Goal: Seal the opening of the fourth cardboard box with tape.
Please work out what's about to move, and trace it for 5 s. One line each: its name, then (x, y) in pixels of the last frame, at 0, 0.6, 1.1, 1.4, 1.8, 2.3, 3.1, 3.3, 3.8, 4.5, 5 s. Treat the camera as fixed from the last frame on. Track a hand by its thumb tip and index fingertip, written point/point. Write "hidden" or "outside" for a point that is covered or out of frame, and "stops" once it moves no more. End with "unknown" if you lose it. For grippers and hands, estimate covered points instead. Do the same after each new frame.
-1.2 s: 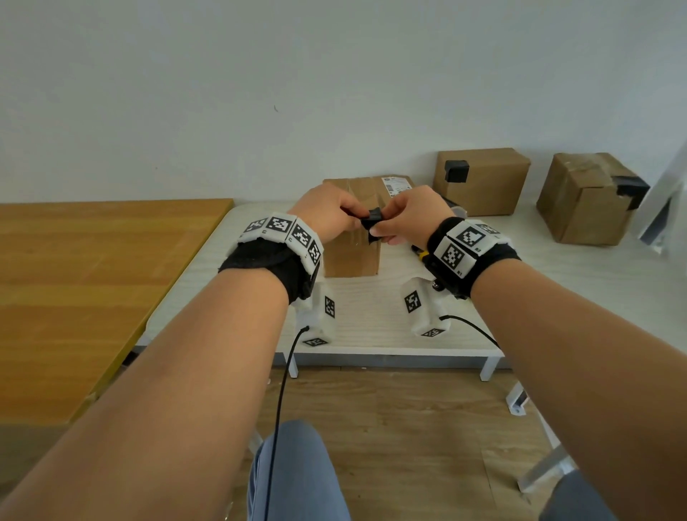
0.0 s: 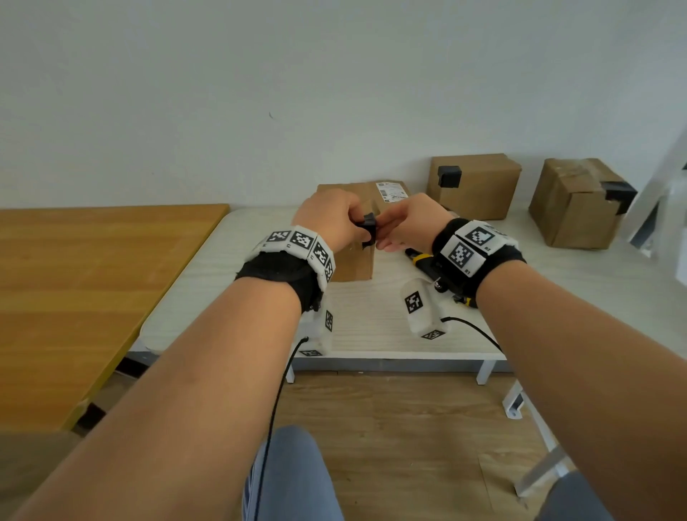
small taped cardboard box: (348, 236) (351, 235) (345, 233) (341, 232) (341, 231) (342, 233) (341, 235) (336, 239) (328, 248) (326, 241) (325, 241)
left hand: (370, 233)/(360, 223) (367, 227)/(363, 225) (351, 215)/(344, 202) (342, 214)/(339, 212) (343, 214)/(339, 218) (342, 214)/(338, 219) (339, 218)/(342, 217) (317, 219)/(329, 217) (297, 209)/(303, 213) (292, 213)/(272, 237) (274, 212)/(274, 221)
right hand: (383, 239)/(372, 227) (377, 226)/(370, 227) (369, 219)/(374, 232) (357, 213)/(365, 230) (358, 211)/(364, 215) (353, 235)/(370, 233) (357, 249)/(371, 234) (368, 247)/(362, 237) (342, 219)/(333, 220) (330, 214)/(330, 220) (330, 215)/(330, 219)

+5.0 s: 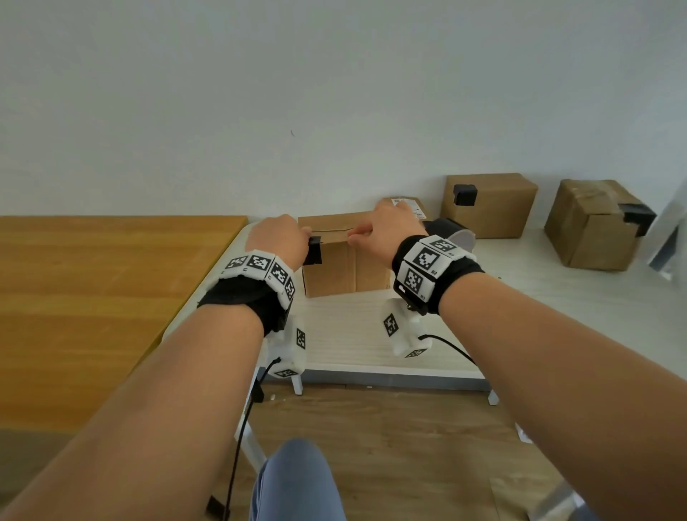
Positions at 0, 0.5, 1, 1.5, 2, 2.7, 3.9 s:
small taped cardboard box: (345, 256) (337, 258) (324, 250) (346, 237) (371, 212) (381, 205) (382, 201)
left hand: (295, 226)/(294, 235) (275, 242)/(301, 211) (318, 237)/(312, 226) (333, 219)/(326, 224) (358, 199)/(351, 201) (377, 204)/(370, 192) (438, 243)/(416, 224)
right hand: (350, 231)/(349, 234) (348, 229)/(344, 232) (350, 249)/(339, 227) (362, 237)/(367, 230) (384, 214)/(389, 213) (436, 208)/(426, 197) (496, 253)/(499, 259)

